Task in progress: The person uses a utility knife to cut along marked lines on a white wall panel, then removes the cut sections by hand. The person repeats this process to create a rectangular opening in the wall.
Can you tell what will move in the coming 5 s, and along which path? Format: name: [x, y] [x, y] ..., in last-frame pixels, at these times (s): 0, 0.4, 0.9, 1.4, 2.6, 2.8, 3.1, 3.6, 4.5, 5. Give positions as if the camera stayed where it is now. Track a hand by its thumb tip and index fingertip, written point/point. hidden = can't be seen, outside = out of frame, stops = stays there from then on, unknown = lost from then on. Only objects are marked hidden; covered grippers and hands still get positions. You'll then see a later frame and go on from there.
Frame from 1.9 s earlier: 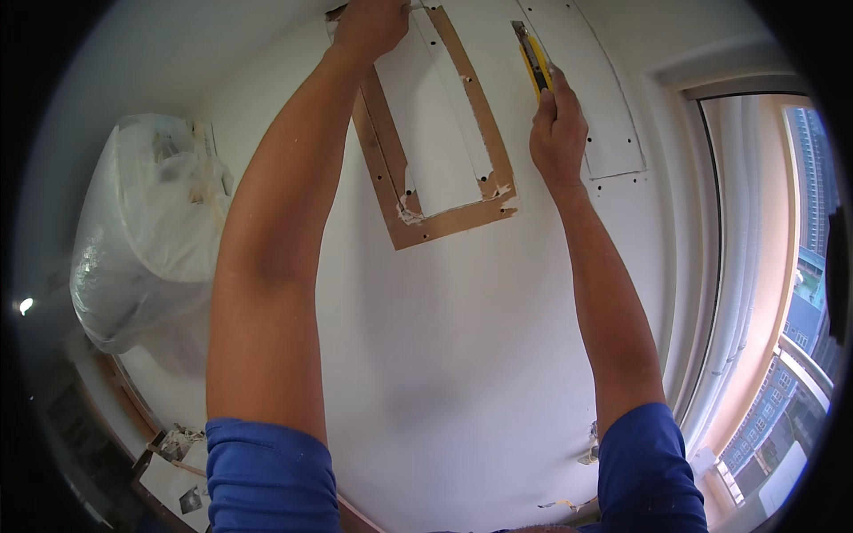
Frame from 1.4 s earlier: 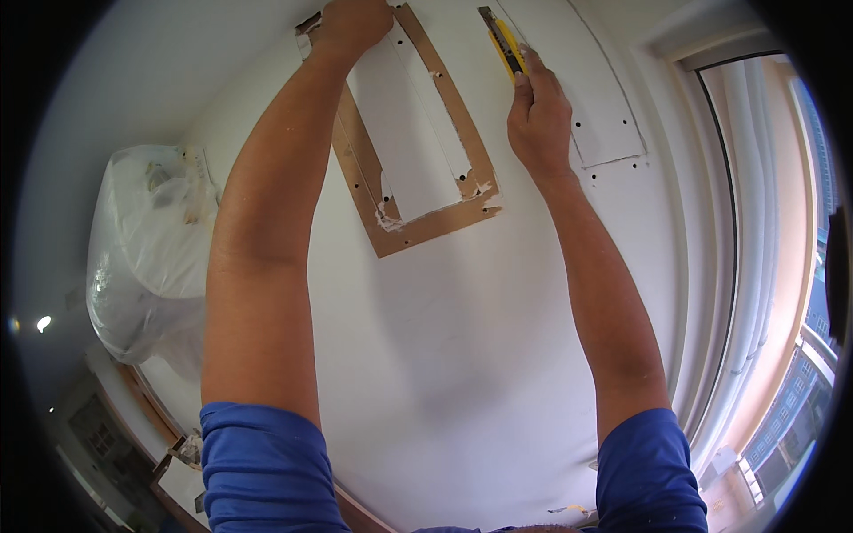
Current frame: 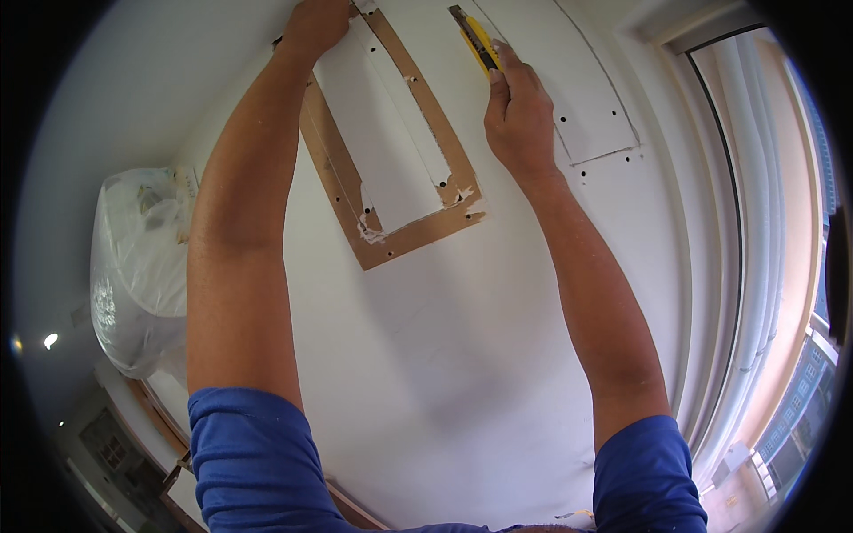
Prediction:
left hand: [346, 8]/[334, 6] [348, 1]/outside [347, 5]/[334, 3] outside/[336, 3] [339, 1]/[336, 4] outside stops

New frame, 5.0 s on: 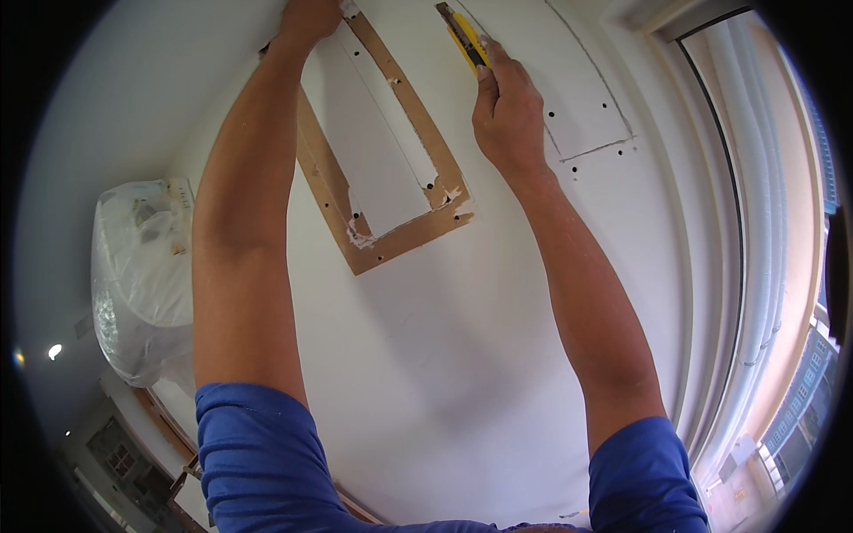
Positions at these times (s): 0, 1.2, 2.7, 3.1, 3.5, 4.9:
yellow utility knife: [464, 37] [466, 39] [470, 42] [471, 46] [478, 55] [481, 62]
short strip of drywall paper: [352, 43] [352, 43] [434, 146] [472, 480] hidden hidden
left hand: [328, 0]/outside [317, 38]/[325, 30] [416, 160]/[415, 160] [356, 61]/[364, 48] [365, 57]/[376, 51] [360, 55]/[374, 57]

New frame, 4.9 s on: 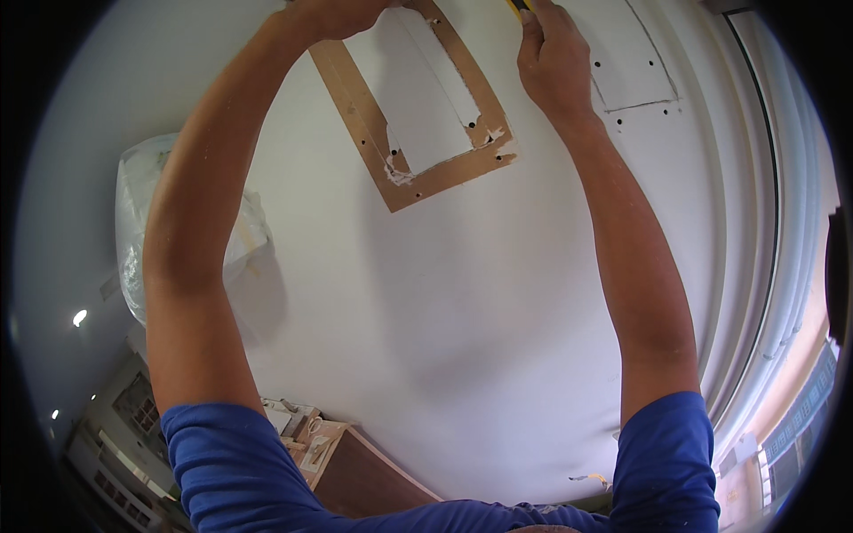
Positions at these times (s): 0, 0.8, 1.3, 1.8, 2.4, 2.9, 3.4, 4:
long strip of drywall paper: [449, 73] [436, 103] [517, 262] [564, 498] hidden hidden hidden hidden
left hand: outside/[404, 0] [406, 147]/[414, 140] [444, 337]/[468, 328] [372, 8]/[384, 6] [370, 5]/[377, 1] [371, 5]/[376, 5] outside outside

